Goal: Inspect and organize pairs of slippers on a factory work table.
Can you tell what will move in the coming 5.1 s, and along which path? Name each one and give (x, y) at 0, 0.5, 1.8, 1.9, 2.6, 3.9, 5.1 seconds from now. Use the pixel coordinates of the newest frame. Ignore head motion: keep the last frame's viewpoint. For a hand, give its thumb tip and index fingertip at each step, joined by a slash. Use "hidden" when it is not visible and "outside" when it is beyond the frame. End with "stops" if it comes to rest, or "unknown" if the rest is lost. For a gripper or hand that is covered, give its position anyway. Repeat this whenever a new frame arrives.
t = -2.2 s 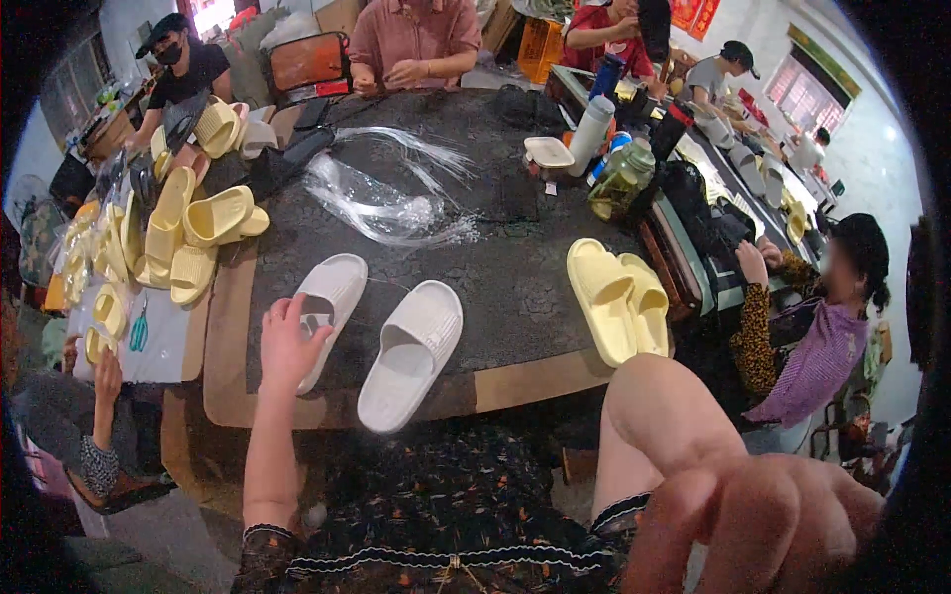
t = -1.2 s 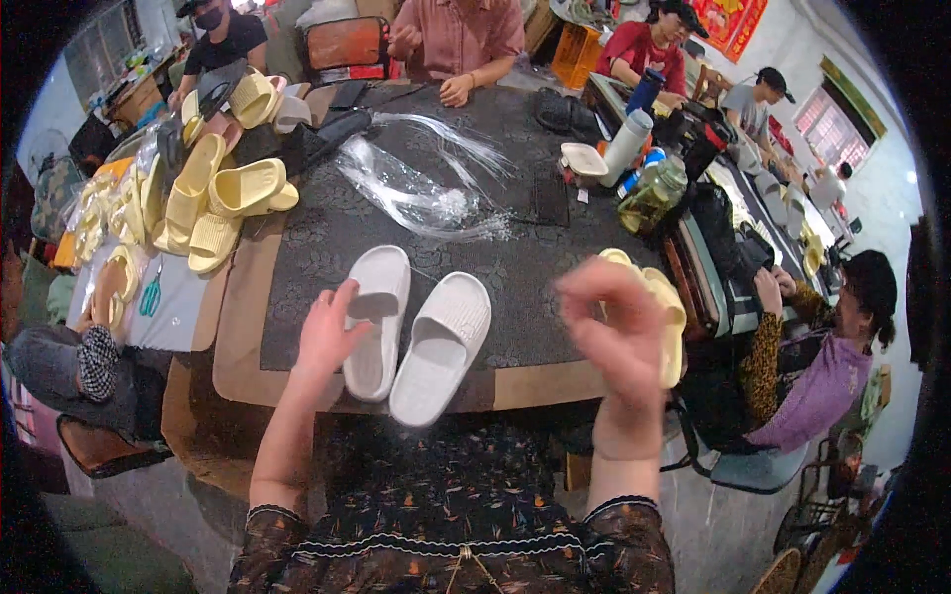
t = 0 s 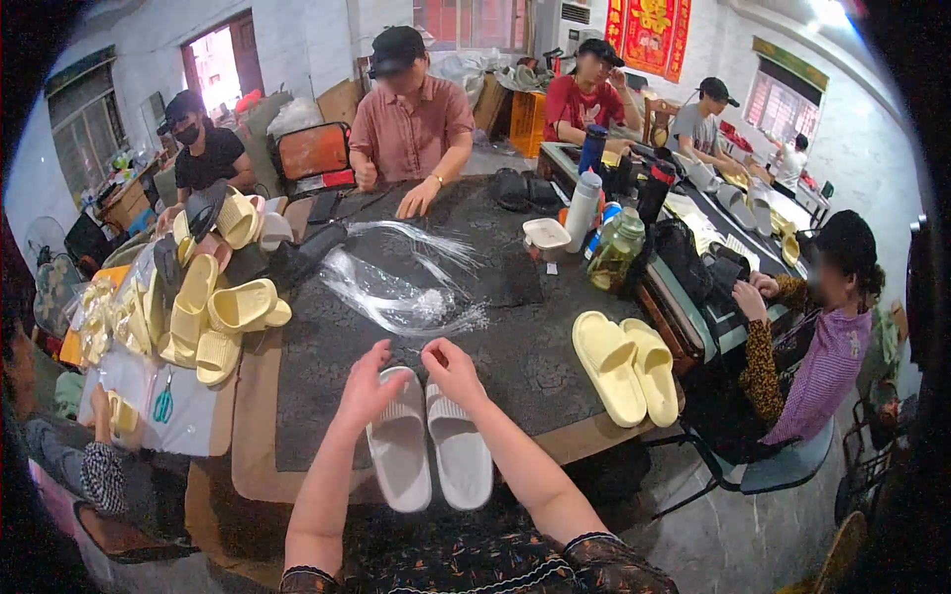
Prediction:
light gray slipper: (398, 440) (398, 440) (398, 440) (398, 440) (398, 440) (398, 440) (607, 341)
light gray slipper: (459, 441) (459, 441) (459, 441) (459, 441) (459, 441) (458, 433) (655, 352)
yellow slipper: hidden hidden (227, 404) (227, 404) (227, 404) (227, 404) (250, 412)
yellow slipper: hidden hidden (246, 386) (246, 386) (246, 386) (246, 386) (273, 407)
left hand: (403, 376)/(386, 346) (414, 361)/(414, 361) (416, 364)/(417, 363) (414, 362)/(415, 362) (418, 365)/(418, 364) (396, 353)/(393, 344) (247, 389)/(239, 387)
right hand: (424, 356)/(425, 355) (427, 361)/(427, 358) (430, 362)/(432, 362) (431, 362)/(433, 362) (429, 365)/(430, 364) (421, 450)/(449, 437) (627, 347)/(644, 357)

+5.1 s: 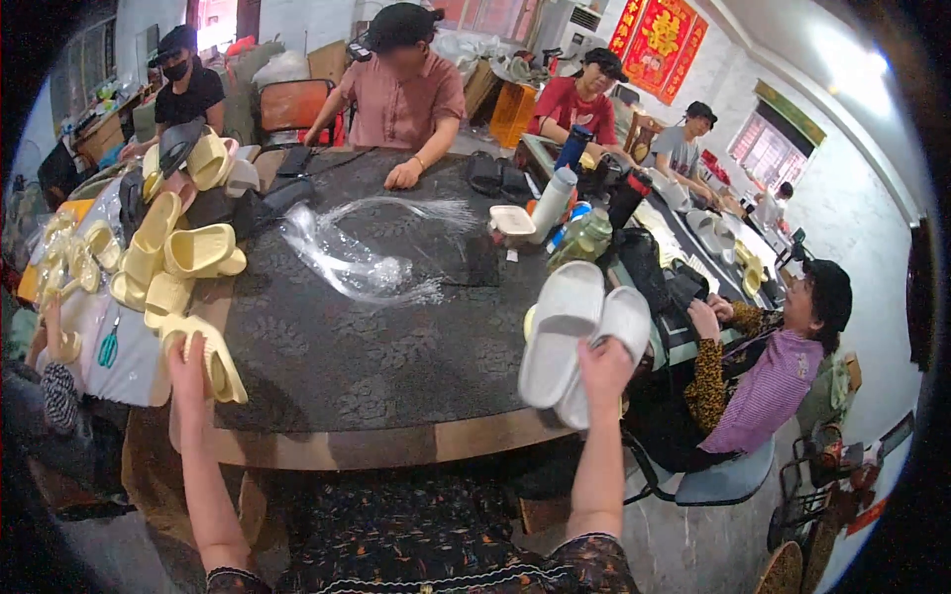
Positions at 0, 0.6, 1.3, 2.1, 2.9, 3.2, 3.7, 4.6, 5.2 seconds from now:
light gray slipper: (560, 333) (539, 318) stops
yellow slipper: (193, 361) (328, 403) (324, 408) (338, 400) stops
yellow slipper: (217, 358) (364, 370) (439, 371) (400, 382) stops
thin clear plastic tie: hidden hidden hidden hidden (424, 222) (394, 301) (371, 355) (334, 355) hidden
left hand: (192, 336)/(185, 334) (345, 435)/(352, 415) (318, 410)/(307, 375) (350, 382)/(373, 361) (355, 385)/(372, 365) (356, 369)/(368, 343) (296, 318)/(310, 319) (317, 332)/(337, 325) (314, 363)/(322, 347)
right hand: (579, 342)/(595, 354) (500, 349)/(524, 326) (458, 363)/(457, 337) (432, 297)/(435, 291) (426, 222)/(428, 224) (397, 296)/(398, 294) (415, 352)/(420, 354) (336, 378)/(339, 352) (472, 332)/(468, 335)

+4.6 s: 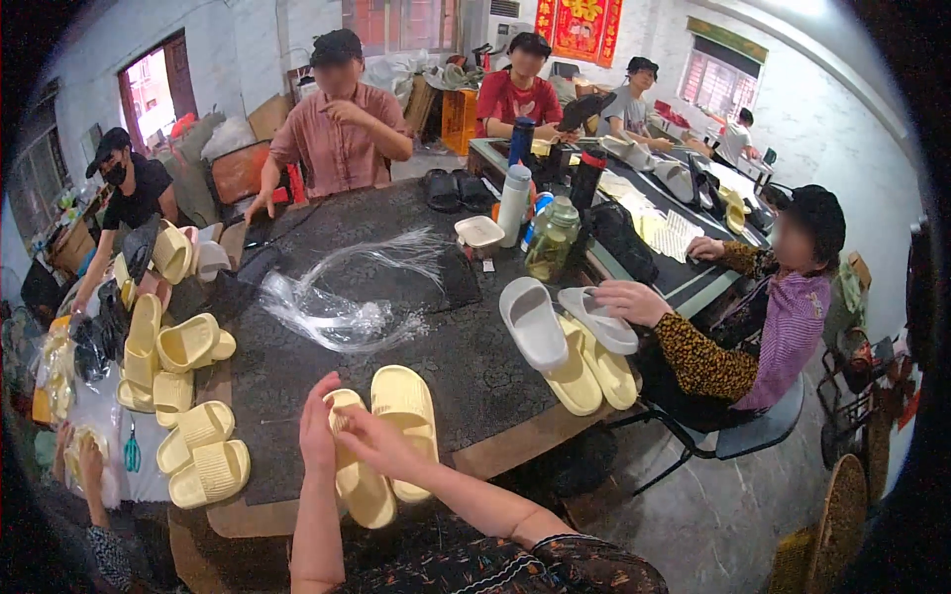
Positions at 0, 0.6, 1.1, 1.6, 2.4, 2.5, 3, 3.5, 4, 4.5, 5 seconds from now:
yellow slipper: (358, 463) (358, 463) (358, 463) (373, 457) (369, 456) (373, 460) (372, 454) (378, 464) (370, 465) stops
thin clear plastic tie: (336, 411) hidden hidden hidden hidden hidden hidden hidden hidden (452, 430) (463, 422)
left hand: (314, 393)/(332, 381) (319, 425)/(323, 407) (347, 438)/(325, 406) (371, 437)/(341, 419) (374, 434)/(346, 413) (376, 441)/(347, 419) (372, 431)/(344, 407) (347, 418)/(347, 412) (324, 427)/(325, 425) (309, 392)/(313, 393) (309, 395)/(312, 390)
right hand: (343, 433)/(340, 407) (460, 358)/(457, 361) (455, 383)/(453, 387) (398, 450)/(412, 452) (433, 483)/(444, 483) (420, 489)/(431, 489) (405, 465)/(417, 466) (379, 445)/(389, 444) (379, 442)/(387, 440) (461, 432)/(465, 429) (490, 405)/(490, 413)

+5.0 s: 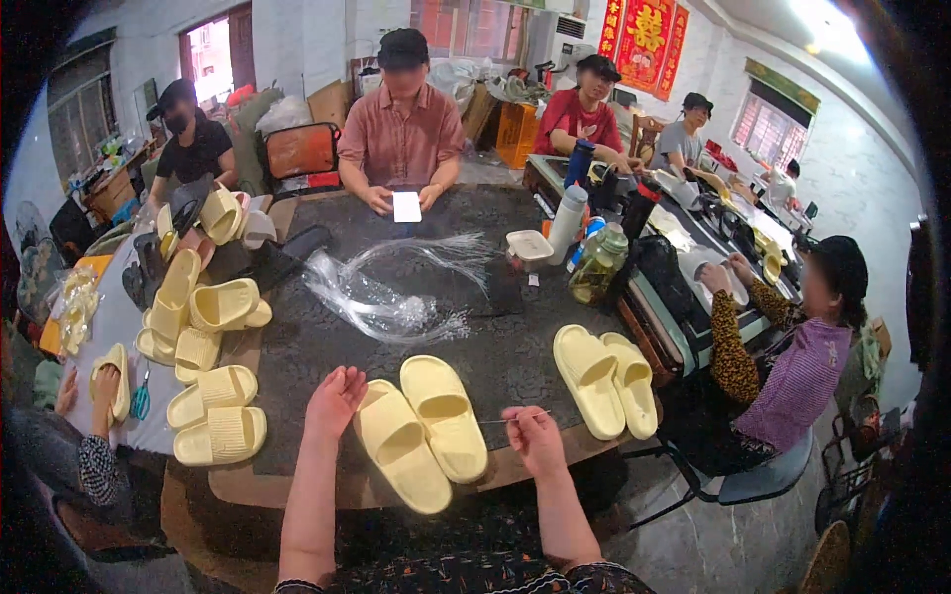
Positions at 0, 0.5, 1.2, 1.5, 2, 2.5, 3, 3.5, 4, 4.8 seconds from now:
yellow slipper: (443, 417) (443, 417) (450, 441) (452, 444) (445, 438) stops
thin clear plastic tie: (490, 422) (426, 395) (436, 411) (432, 412) (412, 373) (394, 364) (395, 365) (401, 352) stops
left hand: (339, 373)/(343, 369) (396, 342)/(402, 344) (444, 387)/(441, 385) (435, 383)/(434, 383) (398, 359)/(402, 357) (380, 357)/(385, 356) (377, 354)/(380, 351) (384, 361)/(387, 356) (395, 356)/(396, 349) (395, 354)/(399, 352)
right hand: (520, 409)/(518, 418) (450, 432)/(457, 437) (434, 426)/(436, 421) (439, 427)/(435, 421) (449, 439)/(446, 439) (403, 372)/(402, 373) (409, 360)/(406, 360) (411, 367)/(406, 362) (415, 360)/(415, 359) (415, 362)/(416, 360)

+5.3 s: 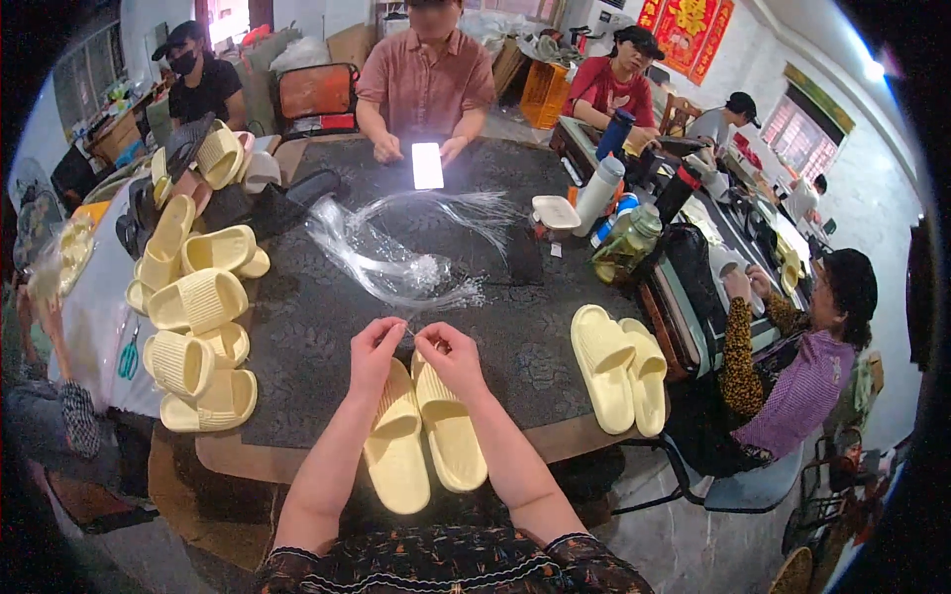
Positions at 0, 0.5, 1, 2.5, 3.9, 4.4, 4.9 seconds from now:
left hand: (400, 328)/(403, 325) (406, 330)/(409, 327) (412, 339)/(412, 340) (410, 342)/(415, 344) (409, 337)/(412, 335) stops

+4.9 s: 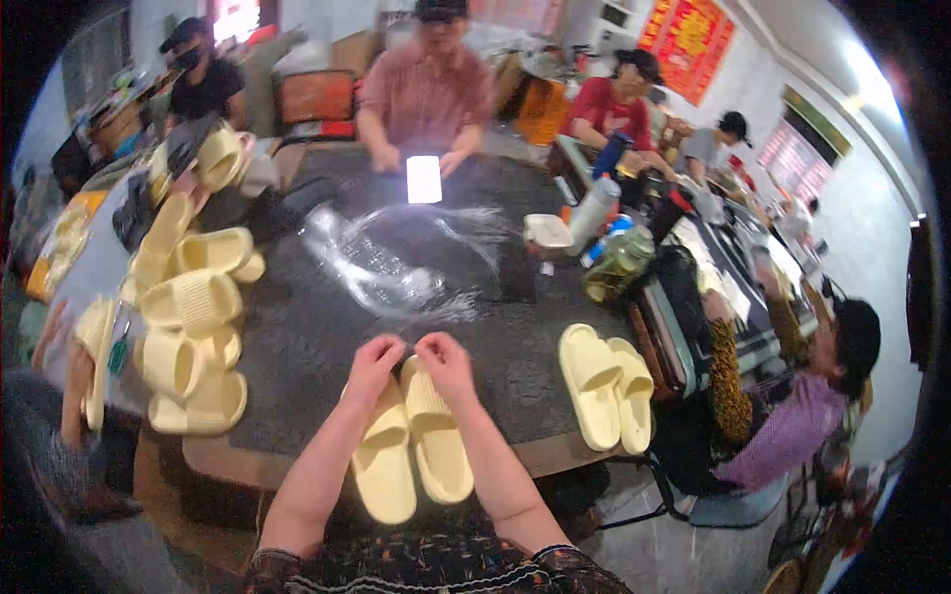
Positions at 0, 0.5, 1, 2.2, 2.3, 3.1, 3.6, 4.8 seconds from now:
yellow slipper: (382, 450) (382, 450) (383, 444) (568, 360) stops
yellow slipper: (437, 432) (437, 432) (438, 420) (617, 355) stops
yellow slipper: (171, 364) (171, 364) (165, 359) (427, 422) (429, 422) (416, 457) (427, 427) (428, 430)
yellow slipper: (190, 300) (190, 300) (192, 303) (386, 386) (386, 386) (406, 387) (368, 432) (366, 430)
left hand: (400, 347)/(402, 346) (387, 329)/(391, 328) (183, 345)/(141, 332) (392, 445)/(393, 426) (385, 437)/(385, 419) (386, 430)/(356, 380) (372, 446)/(341, 405) (406, 445)/(401, 435)
right hand: (416, 348)/(417, 345) (423, 415)/(432, 408) (404, 434)/(430, 430) (585, 344)/(603, 347) (582, 344)/(601, 344) (452, 462)/(467, 422) (422, 412)/(407, 394) (447, 397)/(440, 394)

